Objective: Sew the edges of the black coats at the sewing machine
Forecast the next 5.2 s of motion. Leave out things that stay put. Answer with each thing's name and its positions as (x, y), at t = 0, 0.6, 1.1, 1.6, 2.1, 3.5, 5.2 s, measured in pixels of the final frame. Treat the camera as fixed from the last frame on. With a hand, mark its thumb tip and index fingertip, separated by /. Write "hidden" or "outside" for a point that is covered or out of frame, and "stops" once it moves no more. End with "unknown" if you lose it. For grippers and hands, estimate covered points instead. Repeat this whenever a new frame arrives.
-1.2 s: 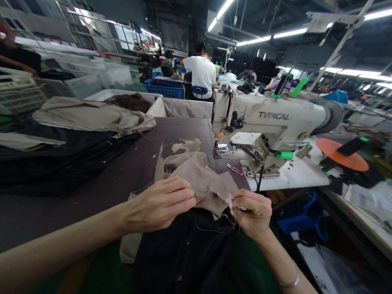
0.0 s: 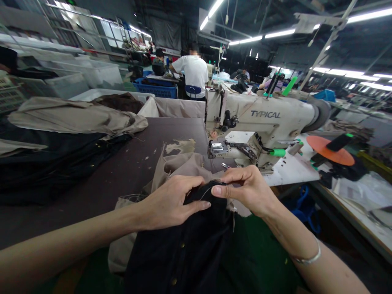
black coat with beige lining: (181, 233) (180, 230) (178, 226) (177, 228) (177, 229) (177, 232) (175, 247)
left hand: (209, 203)/(199, 200) (199, 210)/(207, 188) (208, 191)/(203, 184) (202, 184)/(204, 185) (199, 189)/(202, 184) (203, 182)/(203, 181) (215, 207)/(218, 211)
right hand: (212, 193)/(213, 189) (210, 186)/(208, 184) (207, 179)/(207, 182) (207, 179)/(207, 179) (203, 181)/(205, 176) (201, 199)/(205, 196) (199, 198)/(204, 206)

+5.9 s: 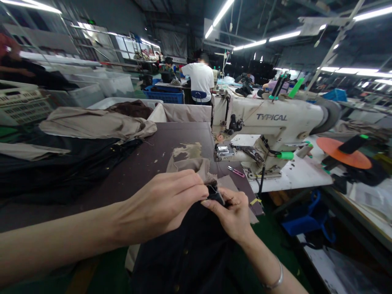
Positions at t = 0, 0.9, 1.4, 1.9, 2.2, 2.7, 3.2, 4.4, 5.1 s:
left hand: (197, 194)/(207, 197) (203, 188)/(199, 196) (200, 187)/(197, 197) (216, 176)/(228, 178) (212, 186)/(225, 199) (208, 158)/(205, 163) (197, 196)/(207, 196) (206, 195)/(204, 193) (207, 188)/(204, 192)
right hand: (203, 202)/(205, 203) (200, 203)/(205, 206) (202, 203)/(203, 200) (205, 208)/(217, 214) (202, 210)/(222, 217) (204, 210)/(220, 217) (202, 209)/(206, 210) (202, 206)/(209, 213) (204, 210)/(206, 201)

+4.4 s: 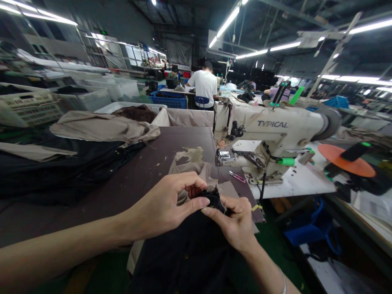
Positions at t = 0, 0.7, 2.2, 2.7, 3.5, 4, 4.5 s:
black coat with beige lining: (185, 243) (185, 243) (139, 211) (165, 189) (164, 176) (172, 155) (180, 167)
left hand: (208, 200)/(205, 198) (208, 193)/(206, 196) (168, 139)/(162, 150) (200, 166)/(199, 167) (218, 158)/(212, 165) (216, 155)/(212, 160) (216, 160)/(213, 163)
right hand: (204, 210)/(210, 218) (205, 214)/(207, 206) (191, 135)/(191, 143) (211, 169)/(206, 175) (216, 165)/(213, 164) (216, 160)/(213, 160) (217, 159)/(214, 161)

